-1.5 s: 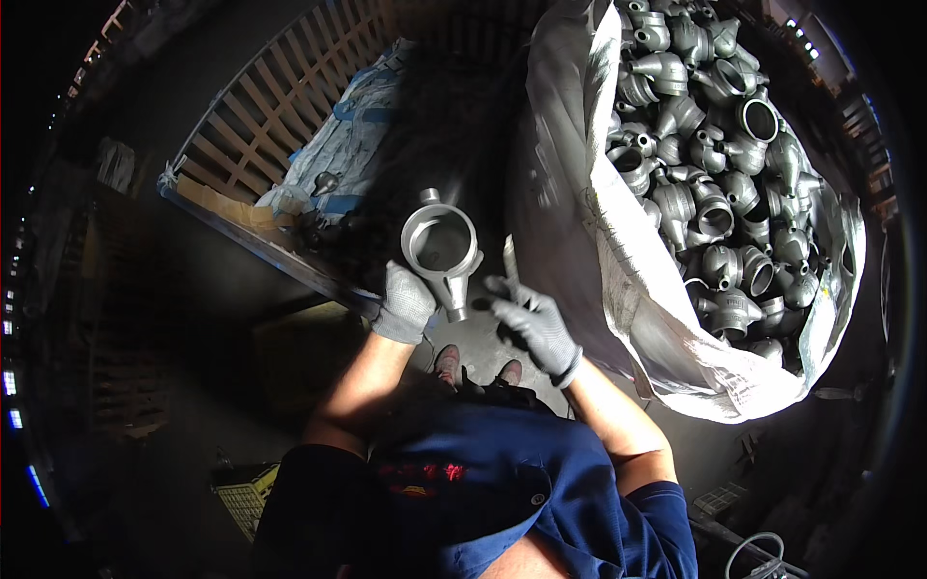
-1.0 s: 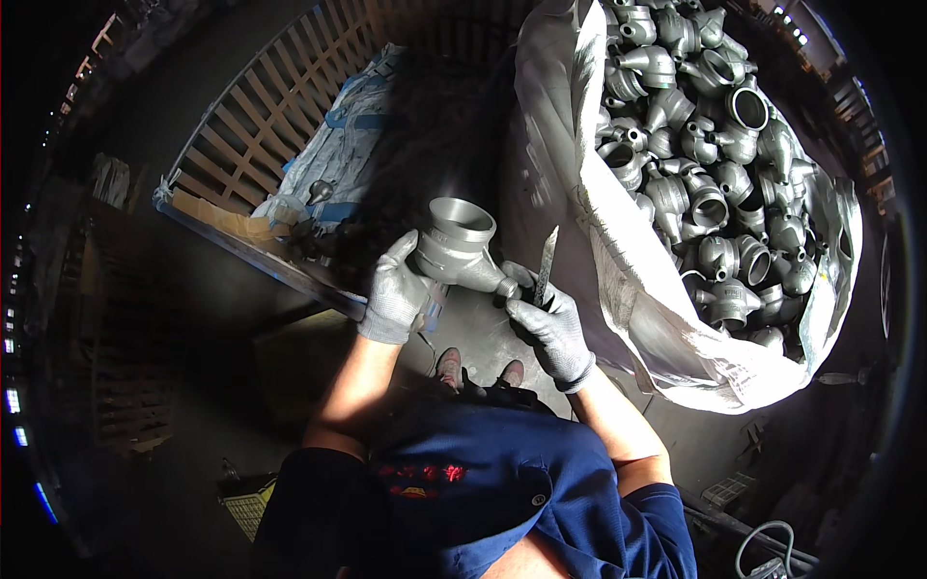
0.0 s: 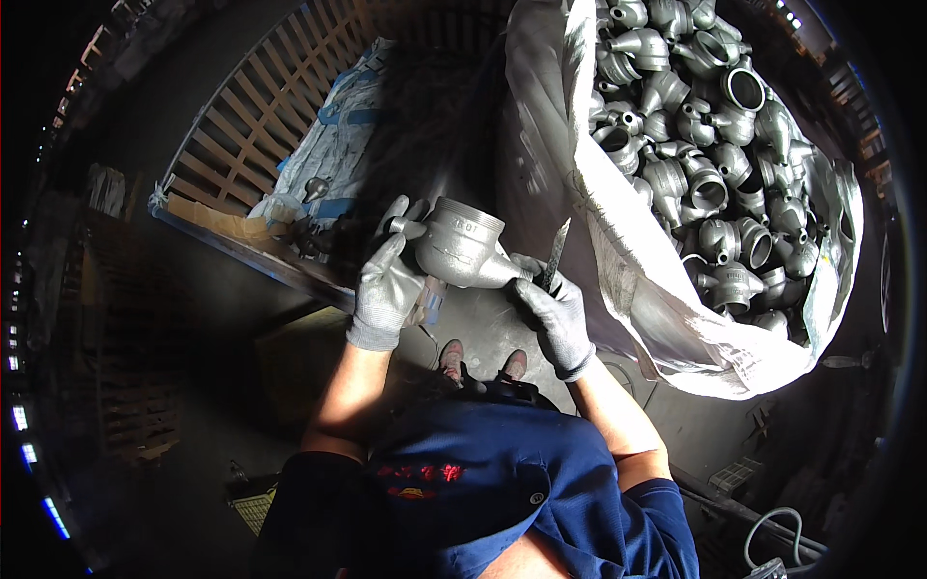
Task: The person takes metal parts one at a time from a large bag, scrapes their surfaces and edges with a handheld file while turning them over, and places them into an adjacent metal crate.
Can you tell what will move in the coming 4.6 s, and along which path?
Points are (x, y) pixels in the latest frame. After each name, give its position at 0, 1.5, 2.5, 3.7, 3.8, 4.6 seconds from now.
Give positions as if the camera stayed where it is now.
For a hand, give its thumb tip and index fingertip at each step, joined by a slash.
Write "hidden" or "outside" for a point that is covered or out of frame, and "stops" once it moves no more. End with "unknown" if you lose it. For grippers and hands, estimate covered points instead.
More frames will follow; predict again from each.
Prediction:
flat metal file: (556, 255) (483, 280) (486, 283) (525, 323) (526, 324) (518, 338)
gray cast metal valve body: (461, 245) (465, 262) (463, 258) (436, 248) (433, 244) (393, 216)
left hand: (388, 239)/(408, 215) (442, 269)/(459, 261) (446, 263)/(463, 269) (399, 231)/(431, 231) (398, 227)/(432, 227) (381, 233)/(394, 220)
right hand: (521, 284)/(513, 260) (536, 317)/(510, 288) (533, 315)/(514, 286) (516, 339)/(504, 332) (519, 341)/(506, 335) (520, 348)/(509, 340)

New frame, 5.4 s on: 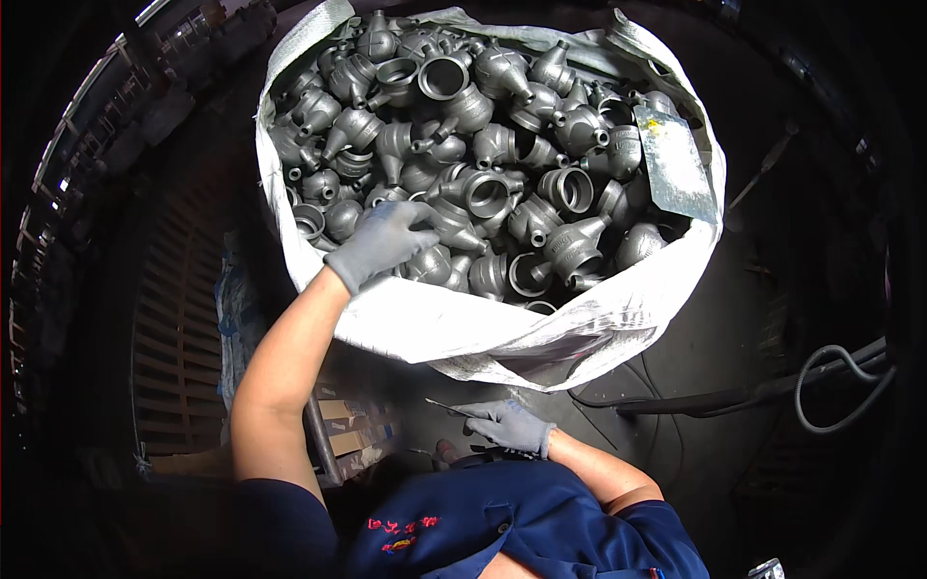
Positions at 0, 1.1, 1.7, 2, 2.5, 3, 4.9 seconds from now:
flat metal file: (450, 410) (509, 400) (488, 398) (390, 342) (327, 383) (352, 387) (346, 401)
gray cast metal valve body: (427, 263) (427, 263) (381, 236) (297, 366) (286, 438) (298, 428) (305, 431)
left hand: (433, 240)/(432, 222) (408, 274)/(411, 244) (318, 245)/(325, 218) (234, 397)/(239, 365) (267, 461)/(248, 432) (273, 448)/(255, 418) (272, 425)/(273, 424)
right hand: (470, 426)/(456, 411) (520, 415)/(501, 402) (495, 422)/(477, 408) (381, 390)/(367, 351) (326, 421)/(321, 412) (357, 428)/(346, 410) (349, 416)/(361, 438)

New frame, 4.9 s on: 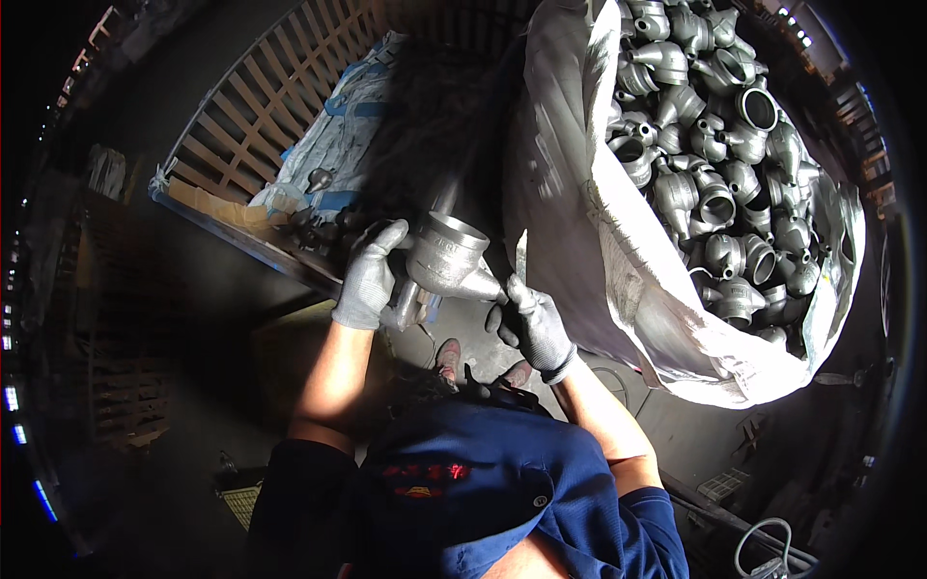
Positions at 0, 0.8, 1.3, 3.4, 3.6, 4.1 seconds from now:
flat metal file: (520, 261) (620, 344) (684, 373) (493, 256) (496, 258) (507, 257)
gray cast metal valve body: (736, 300) (736, 300) (736, 300) (421, 249) (430, 242) (447, 241)
left hand: (399, 224)/(401, 224) (627, 142)/(632, 122) (755, 299)/(754, 275) (378, 238)/(423, 224) (376, 231)/(424, 218) (396, 230)/(438, 220)
right hand: (516, 278)/(497, 305) (617, 375)/(604, 347) (682, 394)/(673, 364) (479, 296)/(467, 278) (474, 305)/(463, 281) (482, 302)/(489, 256)

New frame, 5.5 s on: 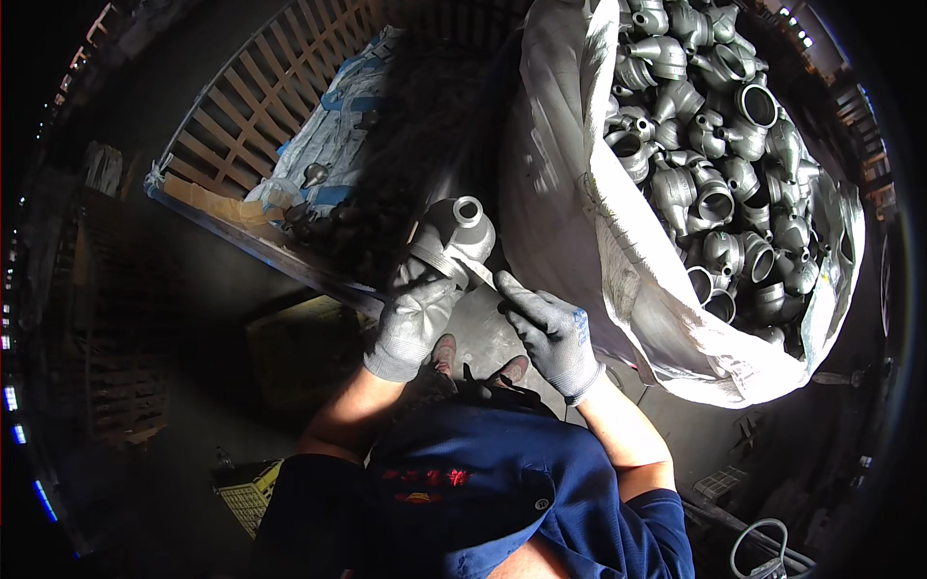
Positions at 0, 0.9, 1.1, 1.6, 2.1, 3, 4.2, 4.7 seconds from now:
flat metal file: (479, 271) (477, 270) (477, 281) (475, 272) (512, 302) (509, 291) (525, 238) (532, 236)
gray cast metal valve body: (452, 239) (453, 242) (451, 243) (457, 240) (460, 271) (473, 290) (437, 266) (441, 255)
left hand: (436, 277)/(442, 253) (449, 291)/(448, 258) (443, 293)/(444, 257) (441, 293)/(440, 250) (449, 267)/(457, 266) (476, 293)/(475, 292) (379, 259)/(383, 248) (389, 256)/(388, 249)
right hand: (515, 317)/(503, 278) (525, 321)/(502, 276) (524, 321)/(501, 279) (519, 314)/(499, 279) (529, 330)/(519, 293) (498, 315)/(497, 268) (496, 270)/(488, 252) (502, 263)/(489, 248)

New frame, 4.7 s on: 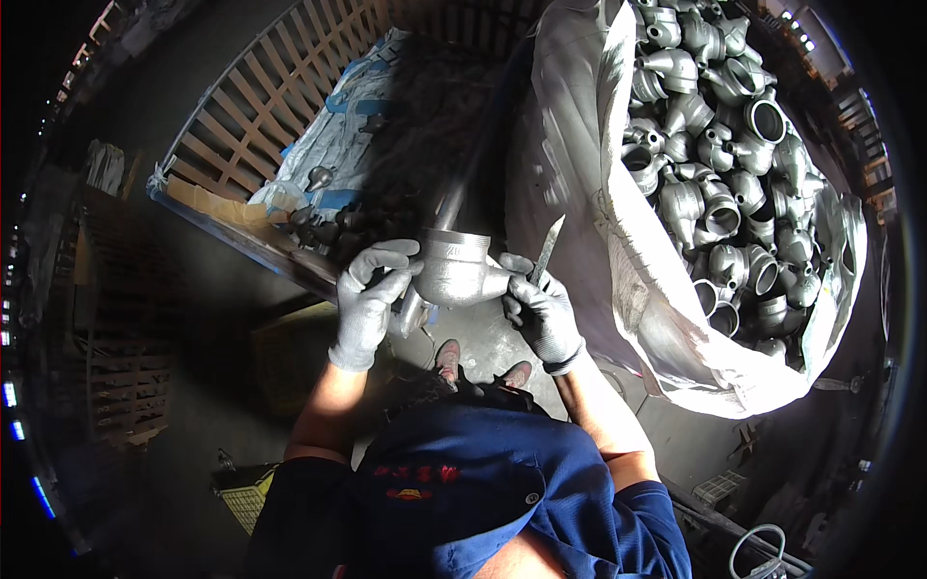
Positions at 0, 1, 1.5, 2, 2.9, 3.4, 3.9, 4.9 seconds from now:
flat metal file: (546, 250) (538, 259) (543, 261) (548, 265) (555, 327) (710, 340) (701, 347) (690, 295)
gray cast metal valve body: (795, 245) (795, 245) (795, 245) (795, 245) (795, 245) (795, 245) (802, 244) (618, 258)
left hand: (404, 269)/(403, 263) (401, 285)/(409, 258) (396, 295)/(406, 287) (396, 304)/(403, 303) (377, 176)/(380, 162) (804, 254)/(820, 243) (784, 248)/(802, 246) (541, 220)/(548, 167)
right hand: (516, 277)/(502, 262) (511, 282)/(493, 270) (508, 289)/(496, 270) (509, 291)/(499, 276) (565, 363)/(557, 333) (697, 366)/(694, 339) (696, 367)/(687, 347) (655, 318)/(634, 283)

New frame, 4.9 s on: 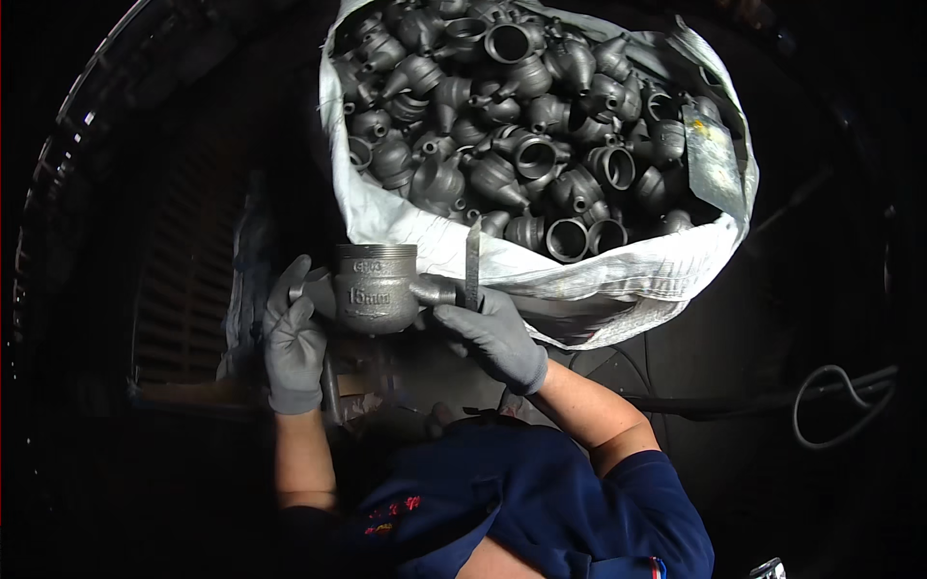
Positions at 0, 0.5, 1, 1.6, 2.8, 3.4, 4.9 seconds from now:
flat metal file: (472, 265) (416, 288) (390, 285) (388, 336) (411, 316) (409, 318) (497, 315)
gray cast metal valve body: (375, 288) (345, 322) (352, 359) (347, 334) (340, 343) (340, 341) hidden
left hand: (305, 302)/(300, 260) (300, 348)/(286, 310) (363, 363)/(372, 331) (318, 342)/(331, 321) (301, 341)/(303, 325) (289, 348)/(294, 323) (435, 138)/(437, 120)
right hand: (436, 310)/(415, 293) (390, 324)/(385, 304) (388, 320)/(374, 321) (380, 364)/(378, 344) (392, 358)/(388, 330) (405, 344)/(388, 339) (505, 341)/(488, 318)

